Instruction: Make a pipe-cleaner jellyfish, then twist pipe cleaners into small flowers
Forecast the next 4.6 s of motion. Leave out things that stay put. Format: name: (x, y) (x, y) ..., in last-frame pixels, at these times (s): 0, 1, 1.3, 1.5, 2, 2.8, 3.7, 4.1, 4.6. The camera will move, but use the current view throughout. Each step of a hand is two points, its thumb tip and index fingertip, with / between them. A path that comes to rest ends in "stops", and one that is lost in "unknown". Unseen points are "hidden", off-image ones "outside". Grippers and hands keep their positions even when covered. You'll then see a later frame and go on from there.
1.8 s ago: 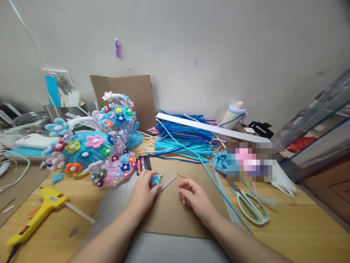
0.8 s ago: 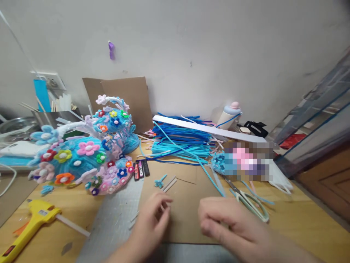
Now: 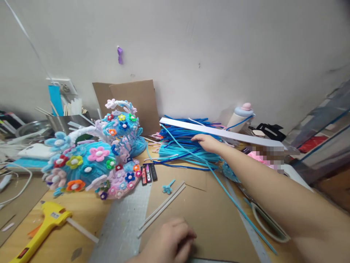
long white paper strip: (220, 133) (216, 127) (216, 128) (216, 129) stops
light blue pipe cleaner: hidden hidden hidden hidden (188, 127) (177, 138) (178, 145) (175, 143) (175, 142)
left hand: (186, 243)/(197, 244) (191, 240)/(192, 243) (191, 242)/(194, 244) (189, 243)/(194, 244) (188, 244)/(194, 246) (189, 248)/(194, 246) (191, 253)/(194, 250) (192, 252)/(194, 249) (196, 254)/(193, 249)
right hand: (200, 141)/(191, 141) (190, 139)/(189, 136) (189, 135)/(190, 135) (189, 131)/(189, 131) (199, 124)/(197, 125) (190, 134)/(187, 135) (187, 149)/(187, 148) (186, 149)/(184, 151) (186, 150)/(185, 150)

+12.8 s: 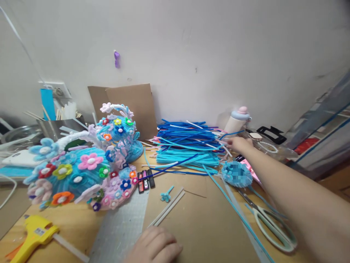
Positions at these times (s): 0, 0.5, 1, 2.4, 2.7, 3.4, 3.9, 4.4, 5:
white pipe cleaner: hidden (257, 119) (226, 237) (198, 250) (225, 237) (209, 229) (200, 222) (181, 215) (178, 220)
pair of translucent glue sticks: (165, 212) (165, 212) (165, 212) (171, 222) (179, 220) (184, 216) (186, 217) (185, 202) (185, 209)

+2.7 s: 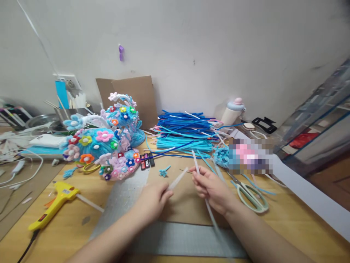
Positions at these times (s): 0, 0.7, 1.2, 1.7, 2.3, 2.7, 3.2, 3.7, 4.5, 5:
white pipe cleaner: (204, 191) (190, 180) (182, 173) (172, 178) (170, 183) (170, 182) (178, 195) (171, 182) (173, 183) (178, 202)
pair of translucent glue sticks: (172, 186) (174, 178) (176, 178) (177, 172) (176, 177) (176, 176) (176, 201) (169, 185) (178, 178) (184, 205)
left hand: (171, 191)/(166, 198) (178, 179)/(185, 174) (175, 187)/(184, 183) (173, 180)/(175, 188) (170, 183)/(173, 196) (169, 179)/(168, 194) (181, 202)/(173, 216) (170, 177)/(167, 194) (172, 180)/(167, 197) (178, 200)/(165, 214)
right hand: (192, 172)/(190, 173) (177, 172)/(174, 178) (173, 179)/(169, 186) (178, 180)/(177, 190) (176, 188)/(178, 199) (176, 188)/(177, 197) (180, 195)/(183, 204) (180, 189)/(177, 196) (181, 191)/(177, 193) (180, 196)/(185, 201)

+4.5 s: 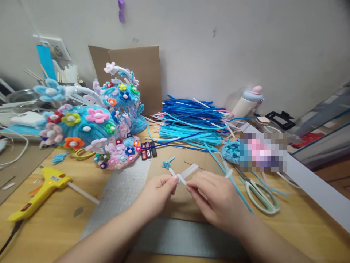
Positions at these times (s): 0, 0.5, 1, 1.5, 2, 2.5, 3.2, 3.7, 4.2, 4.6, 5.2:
white pipe cleaner: (180, 179) (186, 201) (182, 178) (187, 214) (180, 186) (184, 183) (182, 188) (180, 188) (180, 190) (179, 190) (184, 201)
pair of translucent glue sticks: (186, 174) (193, 205) (187, 173) (197, 219) (186, 210) (175, 201) (172, 209) (166, 211) (166, 213) (167, 212) (167, 217)
left hand: (180, 176)/(173, 195) (186, 200)/(169, 214) (181, 176)/(174, 195) (187, 213)/(166, 226) (181, 185)/(172, 202) (181, 184)/(174, 204) (181, 179)/(189, 212) (180, 173)/(178, 189) (181, 173)/(178, 189) (181, 174)/(178, 190) (180, 179)/(178, 195)
right hand: (191, 190)/(186, 192) (188, 195)/(193, 201) (192, 189)/(186, 187) (190, 212)/(190, 213) (188, 187)/(188, 194) (189, 183)/(189, 186) (185, 191)/(181, 202) (181, 191)/(179, 195) (180, 195)/(178, 189) (181, 194)/(179, 195) (176, 189)/(179, 198)

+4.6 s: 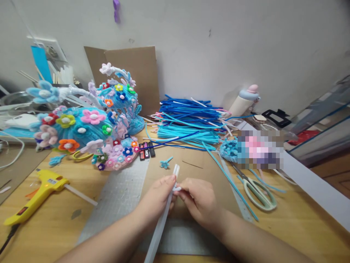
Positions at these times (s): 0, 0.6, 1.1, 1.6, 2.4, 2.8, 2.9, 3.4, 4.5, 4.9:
white pipe cleaner: (177, 189) (182, 200) (179, 199) (180, 186) (184, 196) (185, 181) (186, 190) (193, 182) (176, 178) (176, 179)
pair of translucent glue sticks: (164, 212) (164, 216) (162, 214) (166, 212) (164, 212) (178, 184) (176, 191) (170, 184) (125, 199) (125, 199)
left hand: (179, 173)/(176, 189) (177, 178)/(176, 195) (178, 173)/(174, 189) (178, 178)/(176, 193) (179, 178)/(178, 192) (182, 184)/(178, 195) (182, 191)/(174, 206) (172, 186)/(172, 196) (174, 170)/(173, 176) (176, 172)/(173, 173)
right hand: (178, 193)/(177, 195) (174, 188)/(177, 198) (179, 193)/(173, 186) (175, 187)/(179, 195) (175, 186)/(179, 196) (182, 177)/(180, 175) (177, 188)/(179, 187) (186, 173)/(190, 175) (182, 174)/(177, 168) (183, 174)/(178, 174)

